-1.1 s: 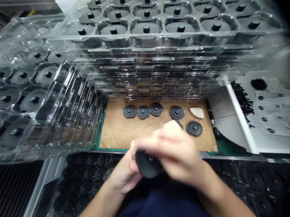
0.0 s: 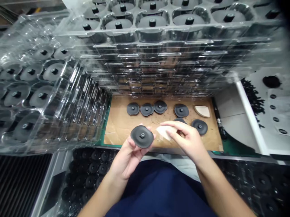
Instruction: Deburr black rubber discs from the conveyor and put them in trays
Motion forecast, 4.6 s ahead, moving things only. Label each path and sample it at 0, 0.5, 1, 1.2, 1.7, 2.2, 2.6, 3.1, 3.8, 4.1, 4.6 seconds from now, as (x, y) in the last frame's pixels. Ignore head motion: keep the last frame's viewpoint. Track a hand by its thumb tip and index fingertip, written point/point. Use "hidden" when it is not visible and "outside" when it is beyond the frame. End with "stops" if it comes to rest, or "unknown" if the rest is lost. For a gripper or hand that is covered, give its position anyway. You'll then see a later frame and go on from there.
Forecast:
black rubber disc: (142, 137) (144, 134) (144, 141) (151, 141) (153, 140) (150, 136) (141, 129) (138, 130) (147, 141) (149, 143) (150, 143)
white wedge-shaped sponge: (165, 132) (166, 140) (148, 157) (145, 149) (169, 147) (157, 150) (156, 137) (158, 130) (156, 150) (166, 131) (176, 141)
left hand: (136, 135)/(143, 124) (137, 134)/(138, 121) (150, 141)/(149, 127) (157, 148)/(154, 128) (158, 148)/(152, 124) (151, 140)/(147, 122) (134, 128)/(137, 117) (131, 133)/(134, 118) (143, 151)/(145, 123) (143, 152)/(146, 125) (147, 153)/(148, 126)
right hand: (165, 131)/(158, 129) (168, 140)/(164, 135) (148, 149)/(137, 144) (156, 151)/(143, 141) (171, 151)/(161, 145) (166, 147)/(156, 139) (160, 137)/(155, 132) (160, 131)/(157, 128) (159, 154)/(148, 152) (172, 134)/(164, 129) (176, 140)/(172, 134)

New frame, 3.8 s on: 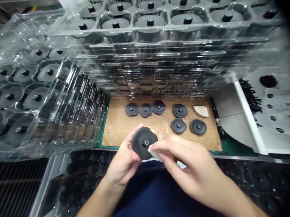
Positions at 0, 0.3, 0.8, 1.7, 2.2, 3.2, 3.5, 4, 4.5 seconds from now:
black rubber disc: (145, 143) (147, 146) (149, 146) (140, 134) (145, 143) (159, 170) (152, 160) (150, 161) (148, 161)
white wedge-shaped sponge: (155, 153) (165, 133) (175, 142) (160, 167) (145, 152) (155, 143) (156, 141) (149, 145) (130, 150)
left hand: (141, 155)/(143, 125) (141, 156)/(144, 127) (145, 156)/(146, 128) (130, 137)/(134, 120) (147, 145)/(148, 133) (160, 159)/(166, 150) (151, 162)/(162, 148) unknown
right hand: (158, 157)/(146, 156) (171, 136)/(162, 131) (175, 141)/(171, 135) (159, 159)/(155, 159) (148, 149)/(136, 147) (162, 153)/(145, 160) (160, 141)/(155, 140) (157, 148)/(142, 151) (152, 149)/(132, 151)

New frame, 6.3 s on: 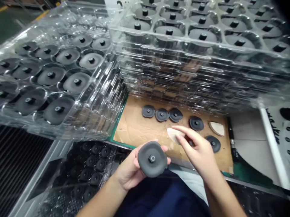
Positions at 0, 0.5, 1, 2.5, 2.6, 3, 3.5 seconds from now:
black rubber disc: (152, 159) (148, 160) (157, 153) hidden (185, 175) (167, 165) (163, 165)
white wedge-shaped sponge: (175, 134) (177, 144) (172, 136) (171, 190) (172, 144) (165, 136) (165, 136)
left hand: (150, 164)/(158, 142) (138, 167)/(154, 144) (154, 164)/(160, 138) unknown
right hand: (175, 137)/(169, 131) (173, 150)/(166, 140) (175, 143)/(166, 137) (187, 178)/(172, 189) (184, 143)/(173, 143) (172, 137)/(168, 132) (179, 154)/(174, 151)

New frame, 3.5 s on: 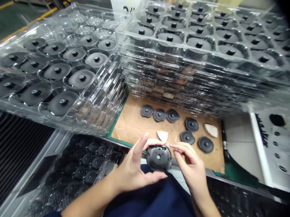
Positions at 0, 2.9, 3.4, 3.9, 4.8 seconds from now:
black rubber disc: (159, 158) hidden hidden hidden (68, 27)
black rubber disc: hidden hidden hidden outside (143, 132)
right hand: (175, 151)/(170, 149) outside outside outside (160, 138)/(157, 135)

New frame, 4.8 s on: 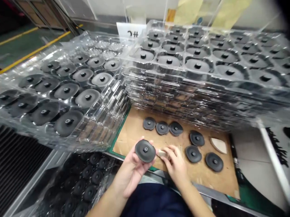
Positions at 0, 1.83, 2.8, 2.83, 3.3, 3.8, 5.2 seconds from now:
white wedge-shaped sponge: (162, 154) hidden (176, 155) (178, 161) (183, 153) (198, 166) hidden
black rubber disc: (145, 151) (190, 171) (178, 156) (175, 155) (182, 164) hidden hidden
left hand: (137, 153)/(143, 139) (187, 167)/(187, 155) (179, 156)/(172, 141) (179, 157)/(171, 141) (188, 164)/(181, 148) unknown
right hand: (164, 154)/(161, 150) (200, 154)/(186, 154) (191, 157)/(182, 148) (187, 159)/(177, 152) (195, 163)/(182, 154) (225, 171)/(199, 169) (219, 203)/(203, 200)

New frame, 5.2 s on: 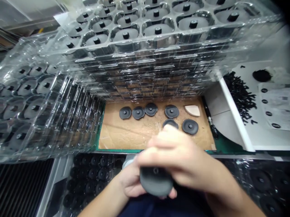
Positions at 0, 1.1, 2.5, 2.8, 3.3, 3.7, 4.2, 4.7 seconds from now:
white wedge-shaped sponge: hidden (148, 162) hidden (142, 142) (161, 155) (161, 153) (169, 136) (128, 152)
black rubber disc: hidden (145, 149) (155, 168) (150, 158) (137, 147) stops
right hand: (155, 162)/(142, 164) (156, 161)/(143, 155) (160, 159)/(140, 165) (163, 148)/(145, 148) (160, 153)/(155, 149) (161, 150)/(155, 146) (166, 139)/(162, 130) (140, 154)/(128, 146)

